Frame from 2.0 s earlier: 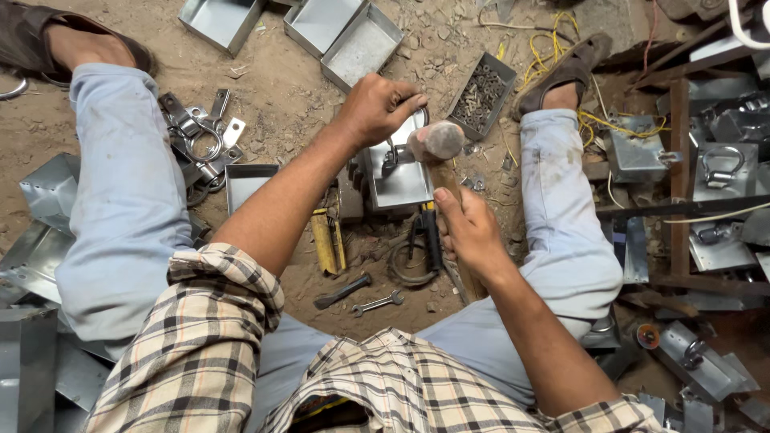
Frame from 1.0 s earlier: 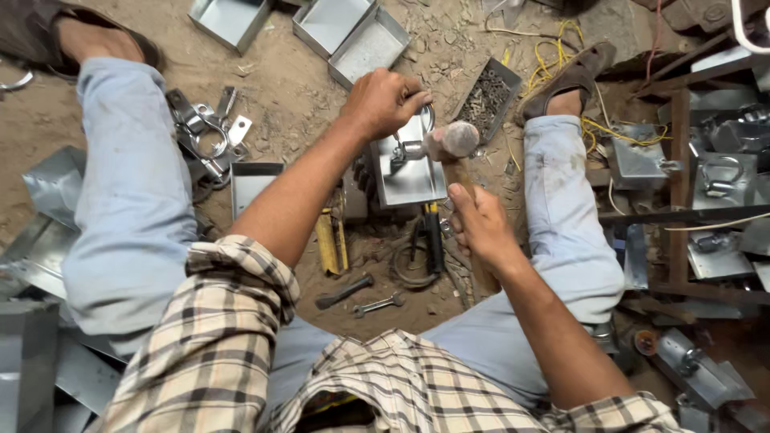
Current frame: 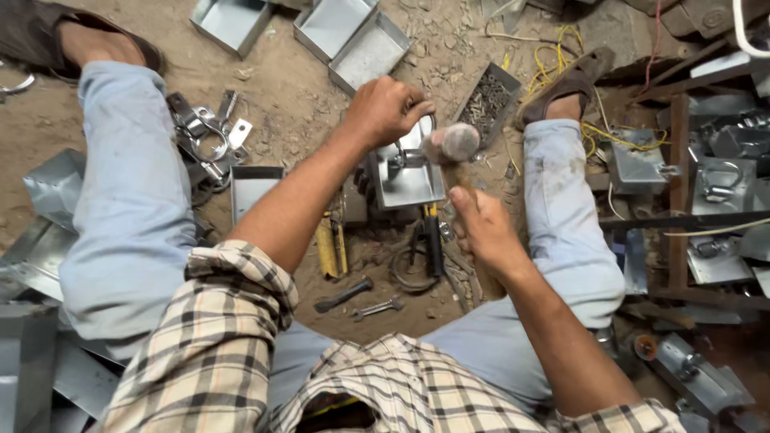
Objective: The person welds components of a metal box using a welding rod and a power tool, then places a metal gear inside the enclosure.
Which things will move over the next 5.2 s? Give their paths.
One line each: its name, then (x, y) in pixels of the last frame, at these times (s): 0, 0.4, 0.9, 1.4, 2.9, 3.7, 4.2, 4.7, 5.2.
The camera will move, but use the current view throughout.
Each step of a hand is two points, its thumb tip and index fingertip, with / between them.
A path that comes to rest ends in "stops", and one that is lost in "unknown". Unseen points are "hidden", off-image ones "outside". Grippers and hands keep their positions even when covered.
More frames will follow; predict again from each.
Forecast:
hammer with wooden handle: (460, 180) (455, 182) (533, 156) (449, 171) (495, 180) (457, 151) (439, 162) (427, 178) (435, 168)
metal box with ring latch: (407, 165) (408, 167) (406, 161) (401, 160) (399, 156) stops
left hand: (431, 111)/(424, 108) (432, 106)/(417, 106) (426, 100)/(418, 101) (423, 98)/(412, 92) (445, 203)/(440, 181) (414, 204)/(412, 203) (418, 206)/(411, 208) (423, 209)/(411, 210) (419, 198)/(411, 204)
right hand: (456, 189)/(458, 214) (448, 191)/(449, 216) (543, 181)/(512, 203) (445, 185)/(447, 208) (498, 190)/(485, 214) (466, 168)/(461, 195) (439, 174)/(440, 197) (434, 168)/(434, 196) (440, 168)/(441, 194)

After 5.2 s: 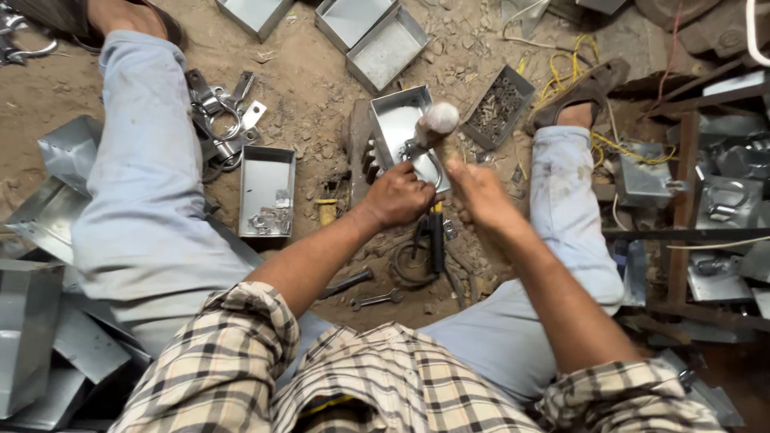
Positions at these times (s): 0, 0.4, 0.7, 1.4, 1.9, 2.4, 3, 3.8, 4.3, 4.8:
hammer with wooden handle: (452, 156) (433, 156) (485, 131) (515, 183) (508, 204) (503, 212) (538, 232) stops
metal box with ring latch: (410, 141) (411, 139) (416, 140) (412, 141) (416, 138) (409, 142) (412, 131) (413, 135) (405, 129) (408, 125)
yellow and black electrode holder: (437, 233) (437, 233) (437, 233) (437, 233) (437, 233) (437, 233) (437, 233) (443, 214) (447, 216) (520, 212)
left hand: (428, 188)/(419, 193) (427, 191)/(420, 192) (435, 194)/(418, 200) (437, 202)/(416, 196) (402, 94)/(406, 86) (382, 101)/(389, 88) (386, 135)/(379, 94) (399, 206)/(379, 172) (414, 197)/(387, 173) (414, 193)/(387, 167)
right hand: (453, 158)/(452, 185) (440, 161)/(441, 190) (480, 151)/(475, 180) (500, 184)/(494, 203) (487, 210)/(498, 218) (487, 218)/(503, 217) (479, 189)/(491, 178) (413, 234)/(449, 212) (420, 225)/(447, 218) (509, 202)/(480, 184)

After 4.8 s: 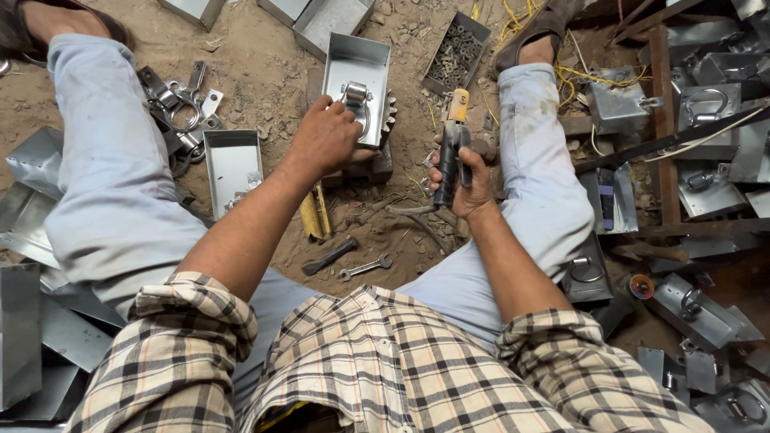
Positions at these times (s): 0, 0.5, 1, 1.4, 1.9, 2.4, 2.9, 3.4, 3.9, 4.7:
metal box with ring latch: (355, 91) (355, 91) (341, 97) (340, 89) stops
yellow and black electrode holder: (452, 144) (453, 155) (453, 153) (427, 133) (385, 113) (375, 110) (371, 111) (371, 112) (384, 112) (369, 114)
left hand: (373, 159)/(343, 138) (380, 157)/(343, 143) (275, 54)/(313, 78) (294, 53)/(331, 80) (304, 55)/(330, 96) (307, 56)/(338, 98) stops
right hand: (465, 151)/(437, 140) (456, 174)/(439, 144) (454, 162)/(448, 144) (417, 167)/(431, 140) (388, 153)/(411, 113) (382, 145)/(397, 116) (382, 145)/(395, 116) (380, 147)/(395, 116) (389, 148)/(412, 113) (378, 149)/(394, 119)

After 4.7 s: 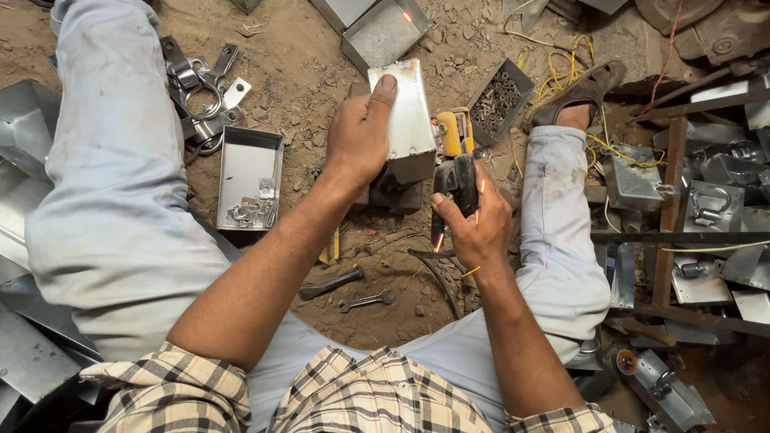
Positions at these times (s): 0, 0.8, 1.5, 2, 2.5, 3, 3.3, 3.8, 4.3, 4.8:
metal box with ring latch: (403, 120) (407, 123) (402, 121) (418, 128) (412, 128) stops
yellow and black electrode holder: (455, 171) (460, 173) (472, 161) (525, 184) (473, 194) (462, 180) (459, 179) (463, 185) (485, 180) (468, 187)
left hand: (387, 80)/(396, 130) (392, 85)/(393, 129) (384, 89)/(389, 136) (403, 95)/(394, 135) (396, 91)/(396, 140) (395, 91)/(396, 141) (393, 93)/(395, 142) (394, 93)/(386, 140) (397, 93)/(382, 146) (395, 89)/(388, 137)
right hand: (435, 196)/(457, 166) (439, 199)/(453, 181) (455, 198)/(474, 164) (488, 210)/(526, 180) (451, 224)/(477, 190) (440, 207)/(470, 175) (438, 206)/(464, 175) (436, 209)/(460, 179) (458, 206)/(475, 184) (448, 214)/(468, 184)

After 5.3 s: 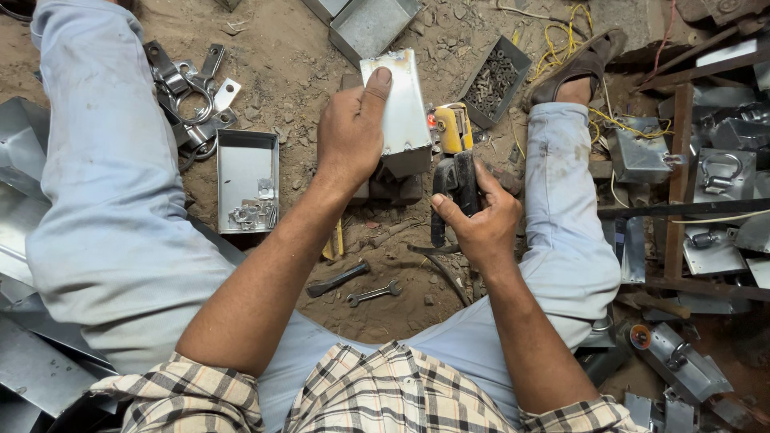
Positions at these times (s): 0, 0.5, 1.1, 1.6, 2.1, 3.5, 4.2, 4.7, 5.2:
yellow and black electrode holder: (454, 166) (453, 177) (485, 184) (490, 185) (475, 176) (442, 155) (433, 157) (494, 162) (488, 178)
left hand: (379, 77)/(386, 128) (383, 76)/(371, 128) (367, 73)/(378, 123) (330, 72)/(362, 77) (318, 98)/(341, 112) (436, 239)/(428, 210) (428, 237)/(416, 211) (450, 298)/(440, 276) (438, 335)/(427, 313)
right hand: (434, 196)/(455, 165) (440, 198)/(459, 167) (485, 206)/(474, 189) (510, 201)/(475, 179) (470, 199)/(463, 175) (426, 177)/(440, 150) (416, 180)/(423, 164) (480, 180)/(485, 161) (481, 182)/(481, 180)

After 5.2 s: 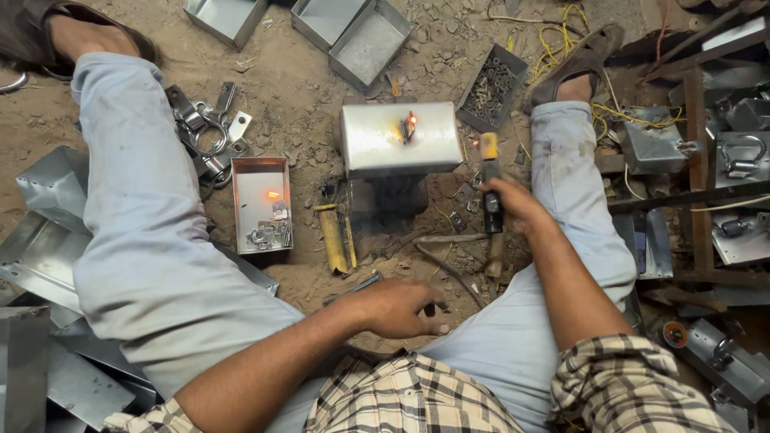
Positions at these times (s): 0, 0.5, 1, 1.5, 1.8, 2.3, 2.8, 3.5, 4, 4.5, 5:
yellow and black electrode holder: (491, 180) (465, 181) (486, 160) (499, 219) (487, 193) (478, 123) (478, 121) (475, 119) (486, 118) (481, 135) (483, 143)
left hand: (445, 332)/(436, 313) (439, 333)/(438, 306) (439, 328)/(435, 305) (320, 198)/(325, 195) (196, 35)/(190, 16) outside (140, 35)/(139, 32) (113, 62)/(110, 50) (108, 55)/(118, 57) unknown
right hand: (483, 185)/(484, 183) (461, 199)/(478, 189) (475, 181)/(490, 174) (486, 231)/(488, 230) (475, 201)/(477, 200) (464, 138)/(474, 127) (462, 141)/(483, 121) (461, 139)/(480, 118) (469, 139)/(480, 122) (482, 141)/(474, 141) (494, 159)/(466, 145)

